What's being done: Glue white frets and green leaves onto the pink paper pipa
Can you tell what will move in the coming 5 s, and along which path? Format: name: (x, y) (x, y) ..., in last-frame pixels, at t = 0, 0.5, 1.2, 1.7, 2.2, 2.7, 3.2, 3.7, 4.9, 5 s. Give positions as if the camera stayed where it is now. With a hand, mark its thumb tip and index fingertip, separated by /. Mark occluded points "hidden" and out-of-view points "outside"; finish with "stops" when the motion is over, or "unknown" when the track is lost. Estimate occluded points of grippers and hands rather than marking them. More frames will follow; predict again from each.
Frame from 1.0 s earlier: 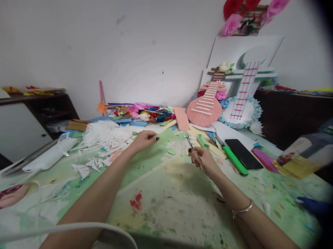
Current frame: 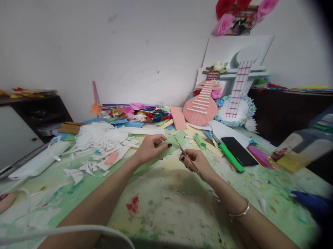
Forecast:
gold-handled scissors: (185, 154) (184, 155) (184, 157) (184, 157) (184, 157) (184, 157) (194, 148) (195, 147) (185, 159) (185, 160)
long green paper strip: (160, 153) (160, 157) (159, 158) (159, 159) (159, 161) (160, 161) (123, 163) (120, 168) stops
small green paper piece: hidden hidden hidden hidden hidden hidden (172, 171) (173, 171) (176, 155) (176, 155)
left hand: (171, 144)/(167, 147) (173, 145)/(174, 147) (174, 145)/(173, 151) (174, 145)/(174, 151) (176, 148)/(176, 152) (176, 148)/(176, 152) (148, 144)/(145, 145) (171, 173)/(173, 169) (179, 151)/(177, 157) (178, 151)/(177, 157)
right hand: (180, 156)/(182, 162) (178, 157)/(180, 163) (177, 160)/(180, 166) (176, 161)/(180, 167) (175, 162)/(177, 164) (175, 162)/(178, 164) (186, 146)/(189, 157) (187, 145)/(190, 155) (176, 161)/(180, 167) (176, 162)/(180, 167)

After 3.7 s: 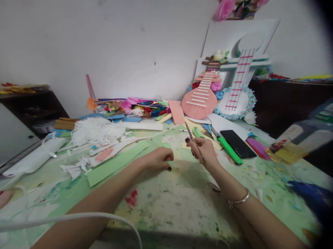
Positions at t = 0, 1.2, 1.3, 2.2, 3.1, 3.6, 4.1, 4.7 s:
gold-handled scissors: (193, 140) (183, 153) (183, 154) (183, 153) (186, 145) (190, 145) (189, 147) (185, 153)
small green paper piece: (171, 165) (173, 148) (173, 148) (173, 150) (171, 142) (177, 151) (177, 152) (171, 142)
left hand: (169, 166)/(171, 163) (176, 144)/(176, 150) (176, 144)/(176, 151) (175, 144)/(175, 151) (173, 140)/(177, 141) (181, 154)/(179, 153) (184, 154)/(180, 154) (176, 143)/(175, 148)
right hand: (186, 138)/(189, 149) (174, 155)/(178, 160) (174, 155)/(179, 160) (173, 158)/(188, 161) (176, 149)/(181, 153) (182, 145)/(182, 148) (179, 148)/(180, 151) (176, 156)/(183, 158)

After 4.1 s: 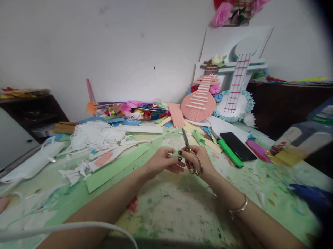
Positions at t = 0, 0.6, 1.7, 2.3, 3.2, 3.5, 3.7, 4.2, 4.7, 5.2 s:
gold-handled scissors: (189, 151) (185, 156) (184, 156) (187, 150) (184, 156) (184, 156) (184, 156) (185, 153) (183, 157) (182, 156)
small green paper piece: (177, 156) (171, 146) (174, 151) (171, 147) stops
left hand: (185, 157)/(180, 158) (176, 147)/(175, 152) (177, 148)/(176, 154) (176, 152)/(172, 158) (174, 150)/(172, 156) (173, 151)/(172, 157) (173, 151)/(171, 157) (173, 150)/(169, 157) (173, 152)/(171, 159) (173, 152)/(171, 159)
right hand: (179, 152)/(181, 155) (176, 160)/(183, 162) (175, 160)/(190, 163) (178, 155)/(187, 160) (176, 160)/(187, 165) (176, 160)/(189, 166) (176, 162)/(189, 166) (178, 158)/(185, 163) (175, 162)/(185, 166) (174, 163)/(188, 167)

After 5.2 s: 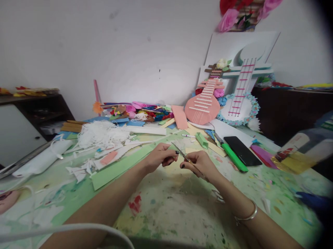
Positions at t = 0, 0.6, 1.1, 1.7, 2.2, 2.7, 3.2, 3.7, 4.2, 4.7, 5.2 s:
gold-handled scissors: (186, 158) (200, 151) (214, 157) stops
small green paper piece: (173, 149) (177, 147) (183, 150) (182, 150) (183, 151) (183, 153) (184, 154) (184, 154) (184, 155) (183, 159) (182, 159)
left hand: (177, 154)/(176, 161) (176, 143)/(185, 147) (183, 150)/(189, 149) (181, 152)/(179, 151) (183, 153)/(182, 155) (185, 155)/(186, 158) (186, 158)/(185, 159) (185, 158)/(184, 161) (187, 158)/(186, 162) (183, 162)/(184, 167) (186, 162)/(182, 167)
right hand: (178, 164)/(191, 170) (203, 155)/(200, 151) (185, 156)/(180, 156) (183, 158)/(181, 155) (185, 153)/(186, 153) (187, 152)/(189, 151) (186, 152)/(189, 151) (187, 153)/(192, 150) (187, 154)/(193, 151) (185, 159)/(186, 161) (185, 160)/(186, 159)

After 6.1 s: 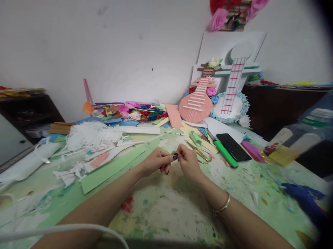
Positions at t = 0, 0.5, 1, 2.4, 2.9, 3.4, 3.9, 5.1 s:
gold-handled scissors: (199, 152) (199, 152) (199, 152) (190, 140) (178, 156) stops
small green paper piece: (176, 155) (173, 152) (170, 154) (163, 141) (166, 143) stops
left hand: (178, 157)/(168, 171) (174, 151)/(173, 161) (173, 149)/(172, 157) (167, 142)/(166, 146) (169, 144)/(166, 150) (169, 145)/(168, 150) (169, 145)/(170, 150) (170, 144)/(167, 152)
right hand: (179, 154)/(181, 156) (174, 153)/(175, 153) (173, 158)/(169, 158) (185, 144)/(188, 144) (168, 159)/(179, 160) (168, 160)/(177, 160) (168, 158)/(176, 161) (168, 158)/(179, 163)

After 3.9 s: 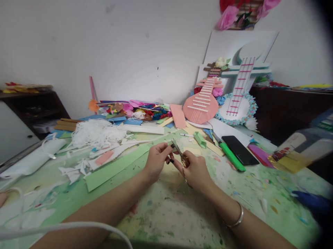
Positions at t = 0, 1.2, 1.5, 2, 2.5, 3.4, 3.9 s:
small green paper piece: (172, 145) (172, 145) (172, 145) (173, 147) (172, 149) (174, 152) (173, 154)
left hand: (175, 146)/(175, 151) (176, 145)/(173, 153) (175, 145)/(175, 152) (176, 145)/(174, 152) (173, 147)/(172, 153) (175, 150)/(174, 156) (174, 154)/(173, 159)
right hand: (173, 159)/(181, 163) (174, 159)/(185, 165) (174, 159)/(185, 165) (174, 161)/(186, 164) (174, 163)/(187, 165) stops

